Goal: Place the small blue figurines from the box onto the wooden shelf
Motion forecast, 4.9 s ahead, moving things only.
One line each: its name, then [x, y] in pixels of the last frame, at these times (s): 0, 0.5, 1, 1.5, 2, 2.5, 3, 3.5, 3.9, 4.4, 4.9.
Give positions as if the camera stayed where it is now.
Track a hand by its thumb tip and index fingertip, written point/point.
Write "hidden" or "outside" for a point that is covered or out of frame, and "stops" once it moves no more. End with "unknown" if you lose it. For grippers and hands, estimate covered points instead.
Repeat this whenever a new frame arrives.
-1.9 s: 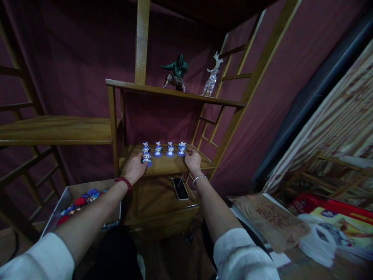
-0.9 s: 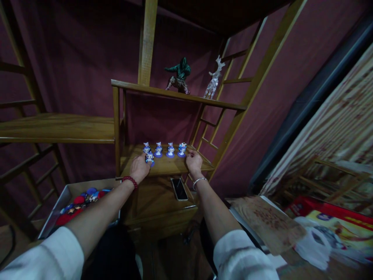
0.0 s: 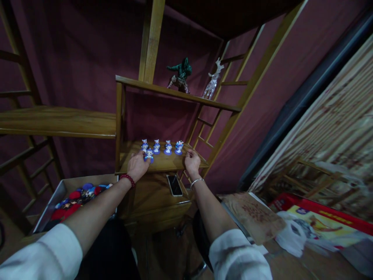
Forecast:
left hand: [149, 158]/[146, 155] [136, 165]/[141, 162] [131, 178]/[138, 168] [125, 189]/[135, 174] [92, 223]/[105, 208] [65, 226]/[73, 219] [78, 213]/[83, 209] [94, 203]/[103, 191] [101, 204]/[111, 191] [95, 201]/[103, 194] [92, 204]/[100, 197]
right hand: [188, 154]/[187, 151] [178, 162]/[176, 156] [148, 190]/[142, 183] [133, 197]/[125, 196] [109, 213]/[101, 212] [100, 211]/[97, 207] [103, 209]/[101, 206] [101, 211]/[100, 205] [101, 214]/[100, 209] [102, 206]/[100, 205] [103, 204]/[102, 197]

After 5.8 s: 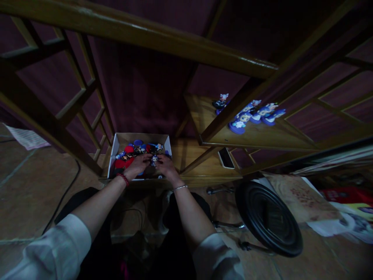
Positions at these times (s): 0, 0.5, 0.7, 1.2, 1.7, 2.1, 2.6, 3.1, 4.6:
small blue and white figurine: [154, 160] [153, 163] [157, 164] [169, 164] [169, 162] [162, 158] [162, 152] [170, 153] [158, 157]
dark figurine with round blue base: hidden hidden hidden [164, 154] [163, 154] [153, 153] [146, 155] hidden hidden
left hand: [150, 163]/[154, 156] [147, 161]/[152, 159] [155, 156]/[160, 154] [164, 156]/[168, 150] [164, 156]/[166, 156] [152, 151]/[153, 154] [146, 154]/[146, 153] unknown
right hand: [155, 162]/[154, 157] [154, 165]/[152, 157] [159, 167]/[156, 159] [170, 166]/[170, 161] [169, 163]/[171, 158] [162, 158]/[163, 154] [160, 153]/[163, 148] [168, 152]/[170, 149] [159, 159]/[161, 154]

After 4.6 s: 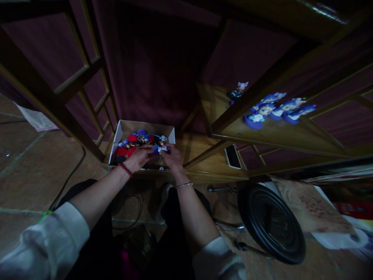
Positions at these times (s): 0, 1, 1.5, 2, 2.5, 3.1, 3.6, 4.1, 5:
small blue and white figurine: [161, 149] [162, 150] [162, 150] [162, 150] [160, 153] [160, 153] [159, 151] [159, 152] [154, 150]
left hand: [155, 150]/[154, 147] [156, 151]/[155, 150] [156, 150]/[154, 151] [156, 151]/[155, 151] [157, 155]/[156, 153] [155, 159]/[157, 152] [156, 156]/[158, 151] [157, 148]/[157, 149] [151, 146]/[152, 147]
right hand: [162, 151]/[164, 146] [162, 152]/[162, 146] [161, 152]/[161, 148] [161, 152]/[161, 148] [161, 154]/[160, 150] [161, 154]/[160, 148] [160, 152]/[158, 145] [160, 156]/[156, 149] unknown

